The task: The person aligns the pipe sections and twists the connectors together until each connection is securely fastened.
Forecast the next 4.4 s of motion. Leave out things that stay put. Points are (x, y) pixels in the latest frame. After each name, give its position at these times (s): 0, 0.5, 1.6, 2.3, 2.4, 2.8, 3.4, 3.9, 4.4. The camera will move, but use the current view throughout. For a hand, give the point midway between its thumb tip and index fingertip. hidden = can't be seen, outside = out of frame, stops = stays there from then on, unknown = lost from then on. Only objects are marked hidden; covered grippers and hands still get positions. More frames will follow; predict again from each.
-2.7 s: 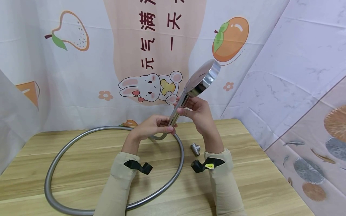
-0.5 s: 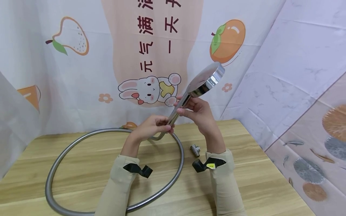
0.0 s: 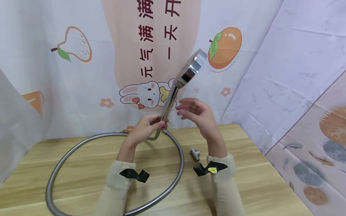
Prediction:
chrome shower head: (180, 82) (176, 79) (181, 98) (189, 105) (191, 107) (193, 115) (194, 124) (194, 127) (194, 127)
flexible metal shower hose: (49, 190) (45, 192) (22, 200) stops
left hand: (164, 123) (156, 121) (154, 123) (161, 124) (162, 125) (164, 127) (167, 130) stops
right hand: (179, 108) (182, 109) (184, 135) (187, 151) (188, 152) (188, 155) (189, 157) (189, 157) (192, 159)

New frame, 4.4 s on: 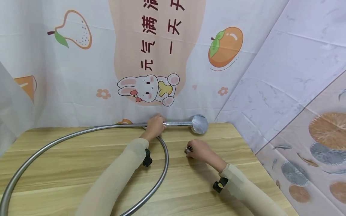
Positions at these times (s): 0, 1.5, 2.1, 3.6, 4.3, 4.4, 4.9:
chrome shower head: (190, 124) (191, 124) (191, 126) (197, 131) stops
flexible metal shower hose: (9, 188) (11, 186) (7, 194) outside outside outside outside
left hand: (164, 126) (165, 125) (160, 129) (176, 145) (173, 148) (172, 149) (176, 143)
right hand: (187, 155) (187, 155) (187, 155) (188, 154) (187, 146) (187, 145) (188, 148)

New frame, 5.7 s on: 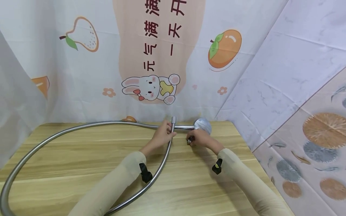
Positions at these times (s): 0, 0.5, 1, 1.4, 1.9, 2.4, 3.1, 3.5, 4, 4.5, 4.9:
flexible metal shower hose: (7, 186) (15, 184) (18, 176) (20, 174) (19, 175) (17, 176) (26, 167) (29, 162) stops
small metal T-connector: (190, 140) (190, 140) (187, 139) (184, 135) (181, 122) (181, 108) (185, 102) (187, 102) (186, 101) (184, 102) (184, 103)
left hand: (173, 130) (169, 104) (162, 99) (156, 99) (156, 102) (160, 109) (164, 117) (168, 118) (171, 121) stops
right hand: (188, 143) (188, 144) (185, 143) (181, 138) (179, 120) (181, 105) (185, 100) (188, 98) (187, 98) stops

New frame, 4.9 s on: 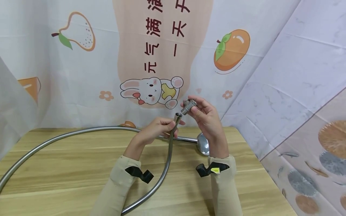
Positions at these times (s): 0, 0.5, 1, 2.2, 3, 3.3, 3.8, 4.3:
small metal T-connector: (188, 107) (186, 108) (185, 109) (183, 110) stops
right hand: (189, 102) (186, 102) (184, 104) (182, 106) stops

